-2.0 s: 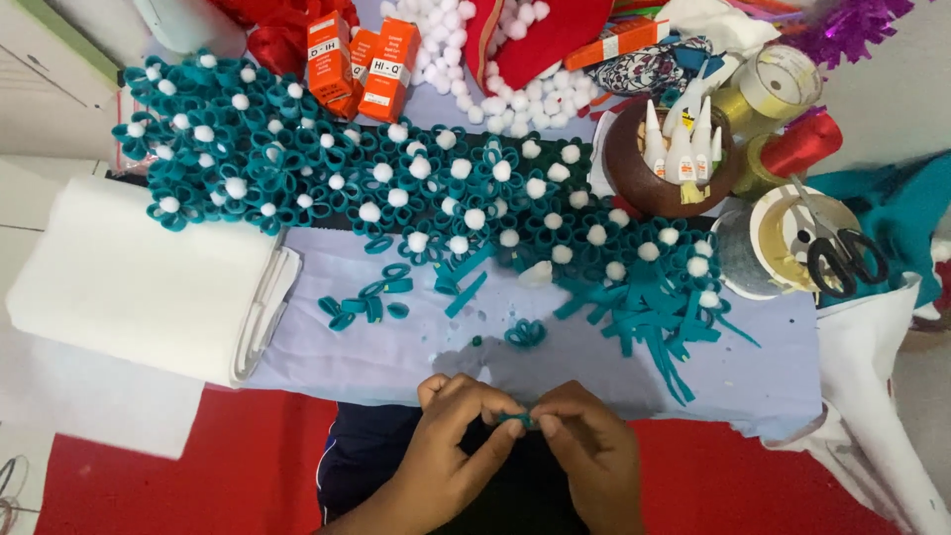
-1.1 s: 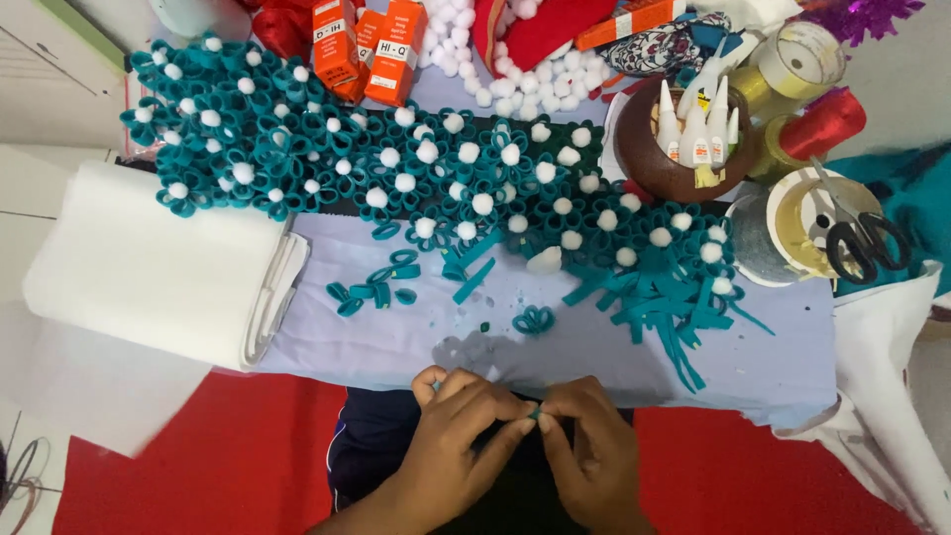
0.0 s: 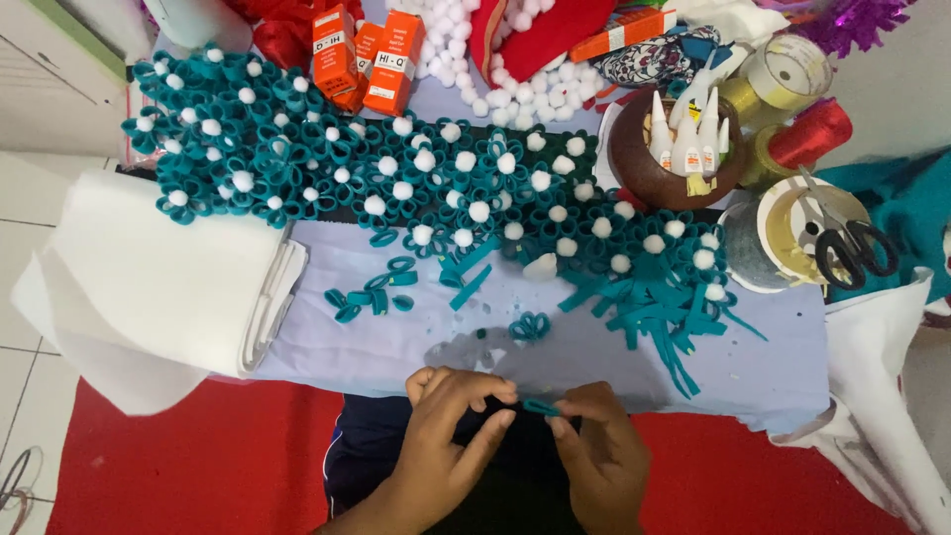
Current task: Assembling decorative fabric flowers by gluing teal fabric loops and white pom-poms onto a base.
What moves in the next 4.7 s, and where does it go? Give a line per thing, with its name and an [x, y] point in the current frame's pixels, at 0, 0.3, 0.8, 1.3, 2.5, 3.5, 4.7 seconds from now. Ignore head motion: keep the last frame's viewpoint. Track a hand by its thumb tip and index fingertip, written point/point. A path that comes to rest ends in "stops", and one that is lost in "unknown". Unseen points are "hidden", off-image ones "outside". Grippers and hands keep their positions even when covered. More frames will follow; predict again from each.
teal fabric loop: [539, 407] [548, 415] [572, 351] [586, 353] [632, 366] [621, 364] [532, 351]
left hand: [508, 408]/[515, 393] [515, 422]/[536, 395] [494, 398]/[506, 378] [495, 362]/[507, 347] [489, 374]/[501, 358] [500, 381]/[513, 363] [501, 349]/[510, 322]
right hand: [556, 418]/[555, 405] [561, 425]/[565, 417] [583, 362]/[585, 355] [592, 369]/[595, 356] [631, 369]/[648, 367] [616, 373]/[638, 359] [542, 377]/[550, 352]

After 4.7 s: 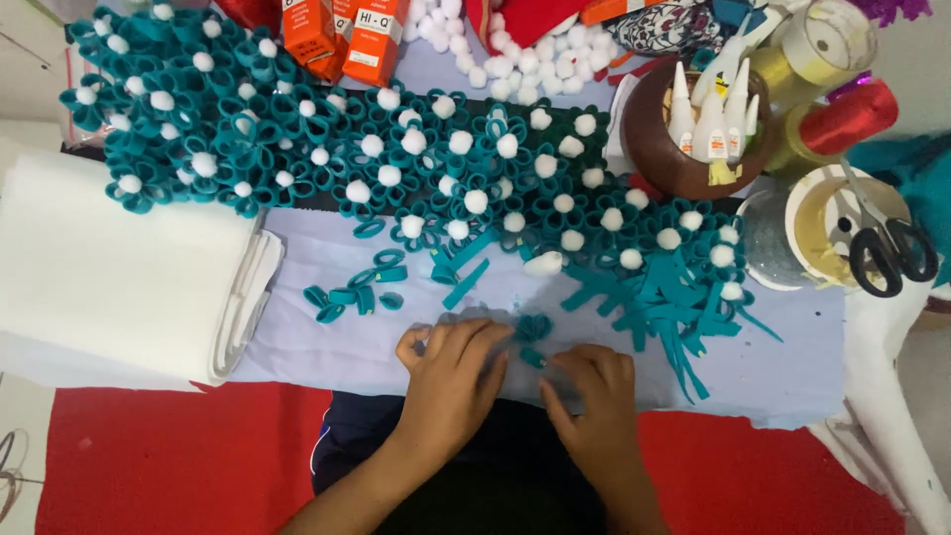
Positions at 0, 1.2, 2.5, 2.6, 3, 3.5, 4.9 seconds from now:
teal fabric loop: [532, 357] [514, 363] [515, 356] [516, 357] [524, 356] [520, 351] [425, 293]
left hand: [500, 357]/[510, 330] [506, 379]/[511, 351] [498, 362]/[498, 352] [500, 359]/[500, 355] [510, 352]/[510, 346] [503, 364]/[507, 344] [386, 281]/[384, 269]
right hand: [543, 385]/[552, 358] [537, 368]/[539, 356] [538, 366]/[537, 359] [540, 366]/[536, 358] [530, 368]/[536, 352] [533, 364]/[533, 349] [550, 372]/[547, 357]

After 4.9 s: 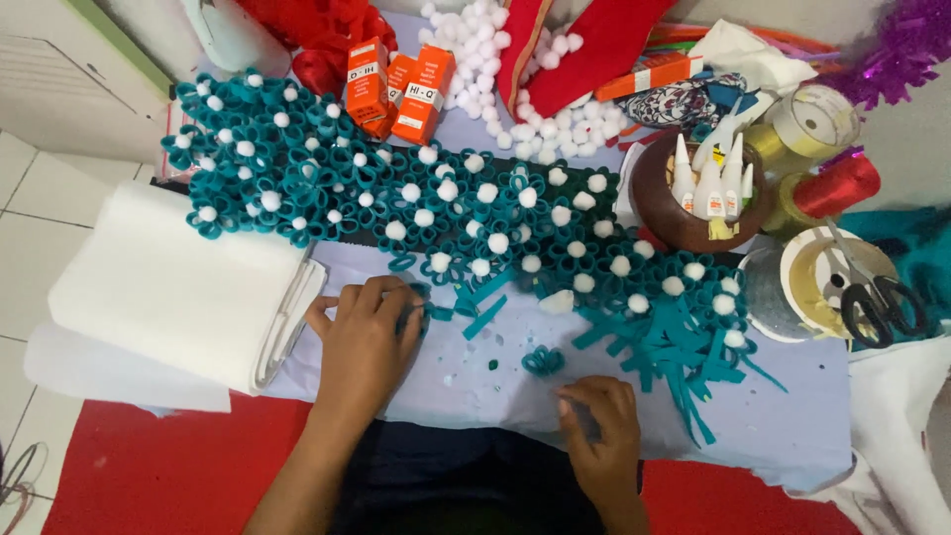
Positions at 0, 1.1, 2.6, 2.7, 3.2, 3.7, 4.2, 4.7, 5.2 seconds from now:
teal fabric loop: [416, 302] [548, 456] [554, 456] [553, 452] [562, 379] [556, 367] [556, 365] [560, 361] [565, 359]
left hand: [417, 309]/[416, 299] [546, 463]/[540, 432] [536, 450]/[537, 448] [535, 445]/[538, 448] [527, 391]/[529, 353] [534, 368]/[546, 355] [534, 375]/[544, 353] [521, 370]/[527, 374] [521, 369]/[531, 367]
right hand: [561, 405]/[559, 391] [554, 464]/[554, 437] [562, 471]/[572, 459] [560, 467]/[568, 455] [574, 401]/[570, 386] [571, 389]/[568, 377] [567, 390]/[566, 378] [571, 385]/[571, 373] [569, 382]/[568, 370]

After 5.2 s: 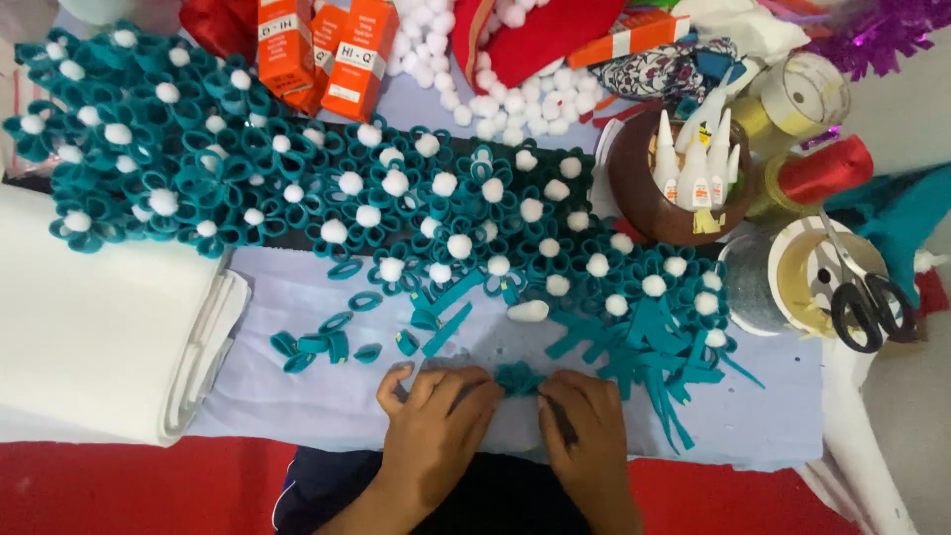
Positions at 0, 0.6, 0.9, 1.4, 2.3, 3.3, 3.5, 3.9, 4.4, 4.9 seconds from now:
partly assembled teal fabric flower: [517, 379] [505, 375] [507, 374] [503, 377] [507, 380] [506, 377] [507, 378] [507, 376] [481, 371] [476, 374]
white glue bottle: [528, 312] [528, 312] [528, 312] [596, 399] [596, 419] [593, 422] [599, 420] [607, 400] [613, 387] [594, 384]
left hand: [488, 394]/[500, 393] [477, 393]/[482, 392] [482, 393]/[482, 387] [478, 390]/[477, 387] [483, 389]/[481, 389] [477, 388]/[477, 390] [478, 387]/[478, 390] [481, 388]/[482, 388] [472, 399]/[474, 383] [463, 400]/[465, 391]
right hand: [543, 403]/[541, 389] [555, 364]/[574, 330] [527, 336]/[541, 318] [607, 401]/[602, 389] [607, 421]/[600, 407] [603, 423]/[594, 433] [611, 421]/[605, 420] [597, 405]/[611, 401] [594, 400]/[615, 396] [579, 397]/[608, 389]

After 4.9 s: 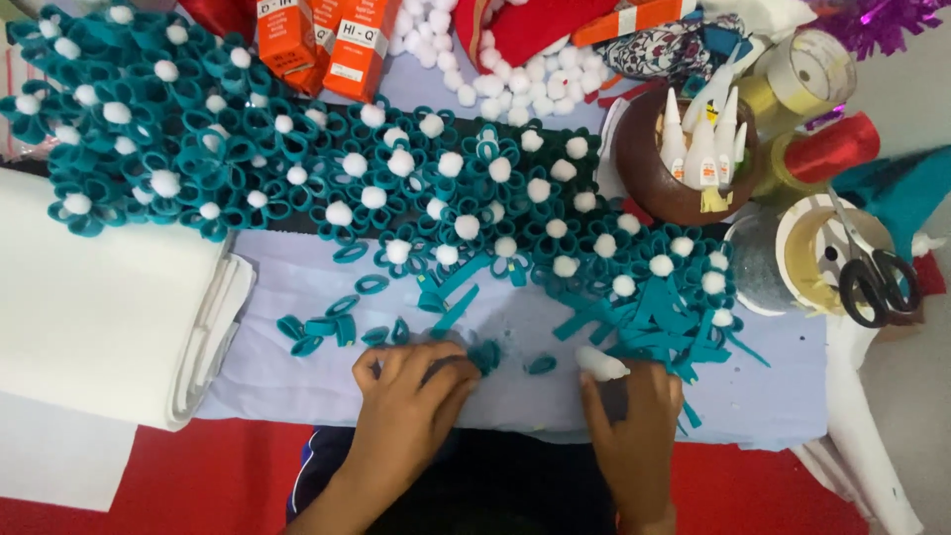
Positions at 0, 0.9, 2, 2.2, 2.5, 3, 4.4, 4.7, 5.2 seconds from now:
teal fabric loop: [541, 364] [533, 378] [522, 379] [525, 380] hidden hidden hidden hidden hidden
partly assembled teal fabric flower: [484, 355] [510, 374] stops
left hand: [472, 382]/[474, 372] [488, 383]/[497, 376] [482, 380]/[496, 380] [486, 380]/[496, 380] [486, 381]/[497, 377] [485, 385]/[491, 388] [451, 402]/[468, 384] [375, 359]/[390, 345] [455, 396]/[470, 364]
right hand: [587, 378]/[615, 370] [541, 404]/[535, 392] [524, 405]/[525, 386] [526, 409]/[530, 387] [522, 416]/[520, 383] [532, 417]/[542, 389] [530, 407]/[533, 386] [539, 406]/[538, 393] [540, 403]/[542, 386]

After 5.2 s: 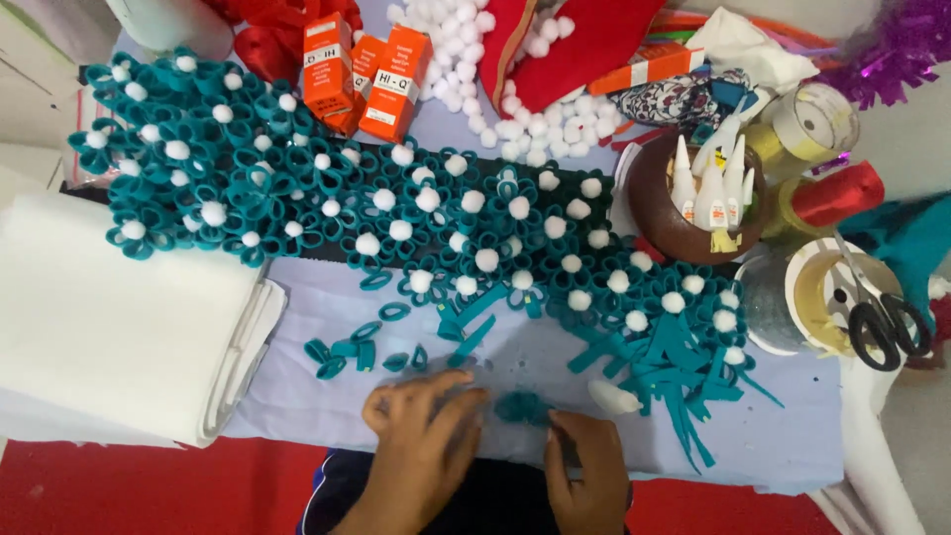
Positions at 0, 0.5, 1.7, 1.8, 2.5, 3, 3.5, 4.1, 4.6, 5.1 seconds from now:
partly assembled teal fabric flower: [522, 407] [522, 409] [546, 380] [540, 384] stops
teal fabric loop: [394, 311] [394, 311] [394, 311] [394, 311] [394, 311] [394, 311] [396, 312] [505, 489] [537, 506] [552, 460]
left hand: [470, 424]/[486, 393] [508, 413]/[514, 400] [547, 393]/[532, 349] [536, 394]/[521, 350] [369, 392]/[371, 365] [396, 382]/[380, 345] [392, 332]/[390, 312] [507, 500]/[506, 489] [537, 534]/[540, 505] [548, 479]/[543, 469]
right hand: [552, 434]/[554, 418] [558, 450]/[546, 420] [566, 456]/[560, 442] [568, 456]/[559, 442] [544, 427]/[547, 379] [541, 430]/[557, 386] [542, 432]/[557, 389] [558, 503]/[549, 483] [567, 508]/[561, 499] [557, 476]/[564, 448]

